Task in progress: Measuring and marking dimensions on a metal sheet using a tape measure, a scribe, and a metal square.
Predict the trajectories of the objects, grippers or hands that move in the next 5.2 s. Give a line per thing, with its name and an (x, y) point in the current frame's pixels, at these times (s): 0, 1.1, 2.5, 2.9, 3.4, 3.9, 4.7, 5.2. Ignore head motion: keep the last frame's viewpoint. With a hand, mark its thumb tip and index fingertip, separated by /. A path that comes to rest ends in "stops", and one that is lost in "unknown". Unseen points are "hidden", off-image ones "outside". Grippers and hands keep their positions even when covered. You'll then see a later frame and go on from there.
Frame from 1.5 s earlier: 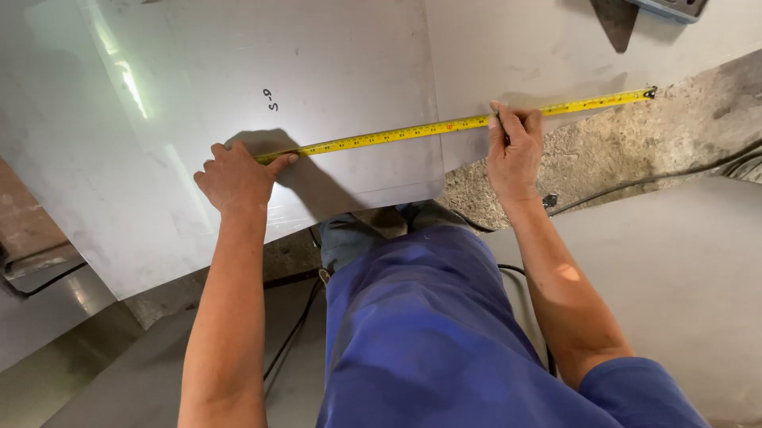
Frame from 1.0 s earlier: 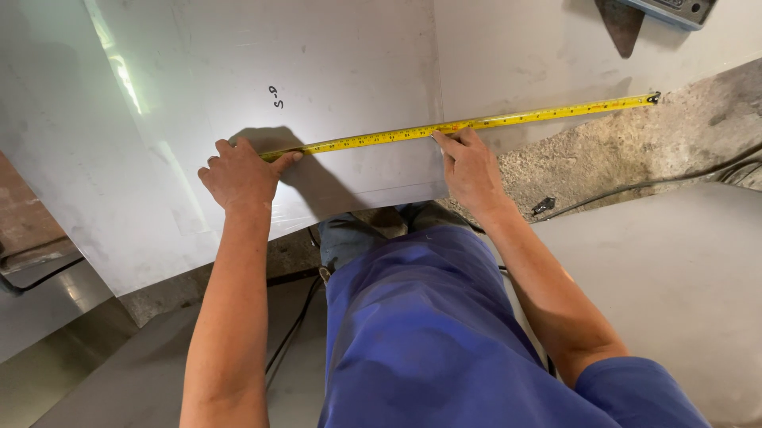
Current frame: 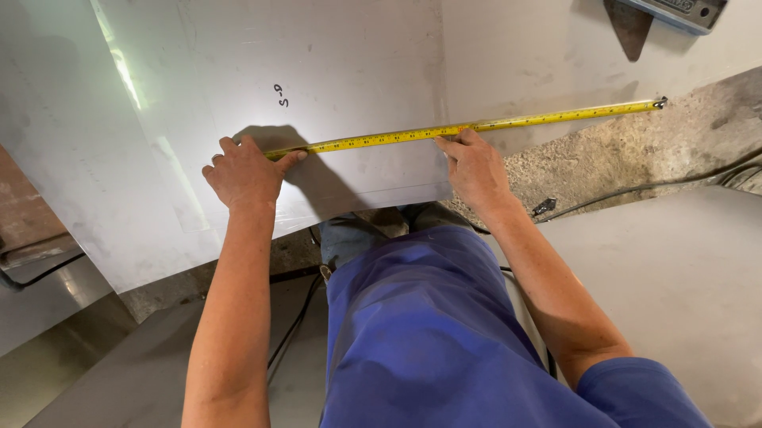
yellow tape measure: (426, 134) (426, 133) (435, 133) (386, 149) (373, 146) stops
thin metal scribe: (450, 141) (443, 151) (566, 109) (457, 133) (482, 119) stops
left hand: (308, 160)/(247, 158) (308, 160)/(250, 161) (309, 159)/(255, 159) (310, 166)/(258, 167) (294, 164)/(241, 169) stops
right hand: (450, 153)/(436, 141) (441, 154)/(441, 149) (537, 123)/(557, 121) (440, 142)/(454, 137) (466, 129)/(478, 124) stops

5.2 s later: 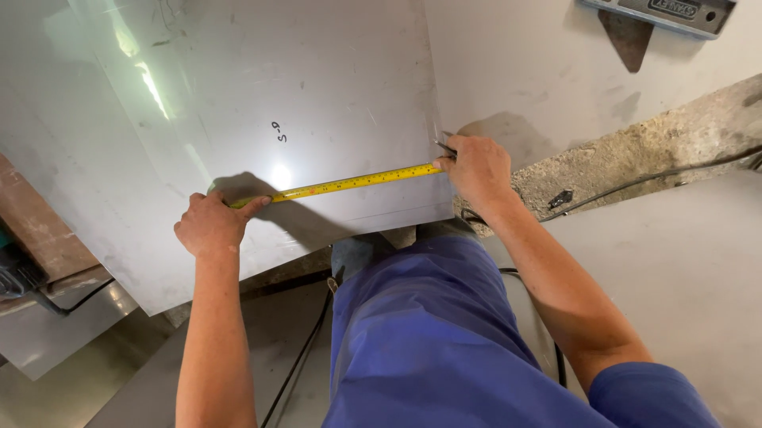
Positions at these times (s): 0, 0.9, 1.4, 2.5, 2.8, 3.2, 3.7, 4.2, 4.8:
yellow tape measure: (343, 184) (355, 173) (349, 168) (356, 156) stops
thin metal scribe: (448, 150) (475, 125) (515, 113) (559, 82) (546, 91) (552, 89) (550, 89) (549, 91) (550, 82)
left hand: (271, 204)/(224, 210) (273, 196)/(229, 199) (237, 192)/(195, 195) (223, 197)/(183, 208) (226, 198)/(183, 208) (227, 199)/(182, 208) (232, 196)/(186, 210) (240, 198)/(193, 213) (235, 195)/(192, 208)
right hand: (435, 163)/(447, 155) (453, 155)/(478, 142) (483, 151)/(521, 144) (524, 121)/(570, 114) (513, 129)/(559, 121) (518, 128)/(560, 117) (515, 129)/(554, 118) (514, 131)/(561, 119) (515, 124)/(556, 110)

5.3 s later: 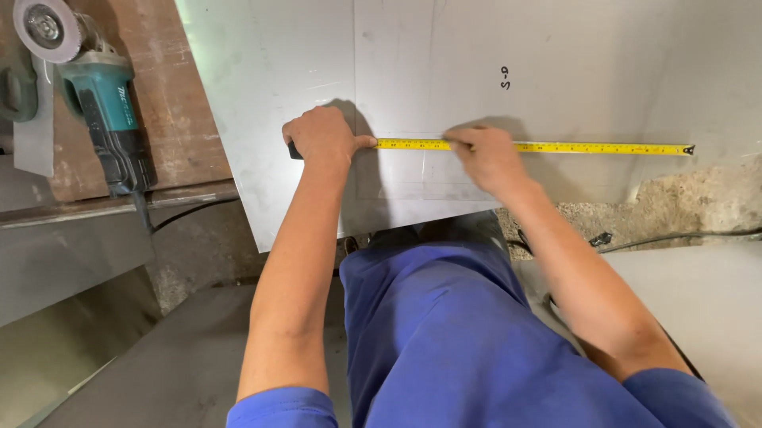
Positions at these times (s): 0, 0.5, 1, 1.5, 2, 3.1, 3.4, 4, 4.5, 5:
yellow tape measure: (524, 147) (494, 141) (496, 140) (457, 147) (504, 158) (450, 151) (513, 155) (522, 141) (519, 143) (501, 143)
thin metal scribe: (458, 143) (424, 140) (421, 138) (414, 133) (417, 144) (437, 136) (443, 134) (450, 114) (448, 116) (438, 129)
right hand: (455, 142)/(447, 133) (424, 142)/(420, 139) (427, 138)/(420, 137) (426, 128)/(422, 130) (422, 146)/(415, 142) (420, 43)/(423, 35) (432, 161)/(447, 147) (438, 141)/(455, 132) (436, 144)/(453, 138) (440, 138)/(436, 124)

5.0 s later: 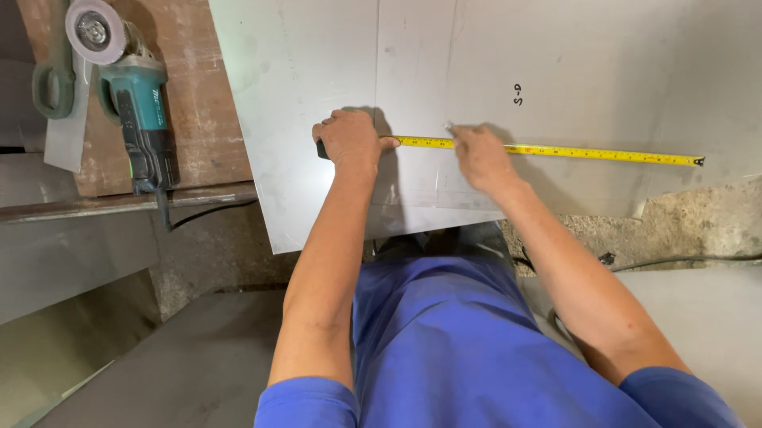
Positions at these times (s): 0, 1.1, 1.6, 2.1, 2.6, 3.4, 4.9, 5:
thin metal scribe: (455, 133) (429, 165) (431, 165) (427, 156) (429, 165) (426, 159) (463, 124) (464, 124)
right hand: (457, 142)/(453, 128) (425, 166)/(420, 152) (426, 165)/(422, 152) (428, 162)/(428, 156) (427, 168)/(424, 159) (427, 165)/(424, 156) (434, 142)/(461, 143) (434, 141)/(460, 144)

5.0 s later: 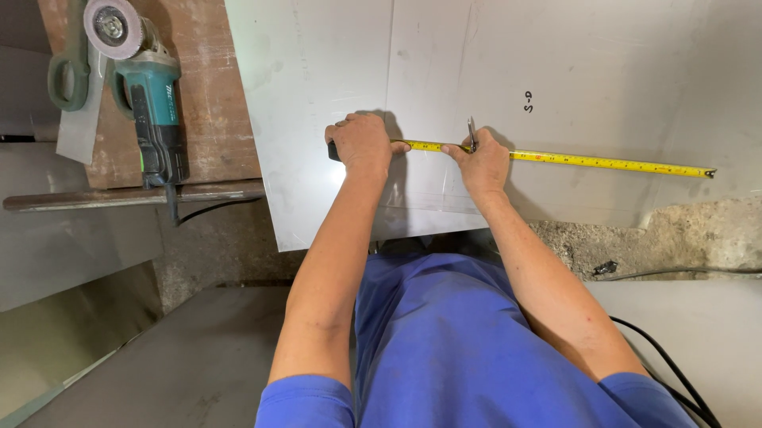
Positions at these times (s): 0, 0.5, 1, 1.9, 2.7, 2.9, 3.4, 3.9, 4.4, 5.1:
yellow tape measure: (524, 157) (522, 158) (524, 159) (533, 156) (530, 158) (531, 159) (557, 156) (583, 160) (577, 158) outside
thin metal scribe: (473, 132) (443, 158) (435, 169) (433, 168) (434, 163) (435, 160) (504, 174) (699, 163) (702, 163) outside
left hand: (412, 156)/(362, 146) (412, 156)/(363, 145) (413, 157)/(364, 143) (417, 147)/(373, 131) (416, 156)/(367, 142) (415, 154)/(368, 138) (434, 154)/(389, 138) (460, 159)/(414, 148) (456, 154)/(408, 137) outside
right hand: (442, 148)/(469, 152) (442, 167)/(439, 145) (433, 172)/(429, 157) (437, 180)/(433, 164) (435, 168)/(431, 157) (442, 172)/(435, 156) (491, 178)/(503, 160) (671, 172)/(690, 171) (680, 167)/(696, 169) outside

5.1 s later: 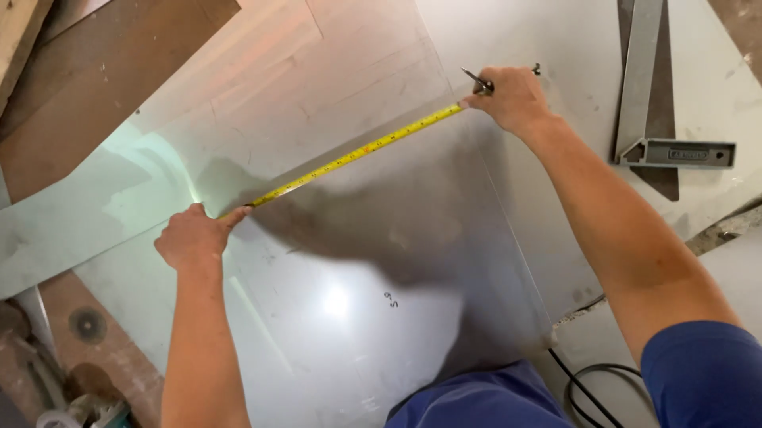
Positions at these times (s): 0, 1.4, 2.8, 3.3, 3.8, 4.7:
yellow tape measure: (363, 151) (379, 122) (352, 121) (413, 216) (443, 275) (449, 205)
thin metal scribe: (477, 80) (464, 72) hidden (540, 171) (553, 245) (560, 169)
left hand: (252, 212)/(205, 230) (275, 183)/(231, 209) (257, 188)/(206, 208) (289, 269)/(242, 283) (308, 318)/(259, 328) (317, 247)/(268, 257)
right hand: (460, 103)/(480, 95) (444, 92)/(464, 75) unknown

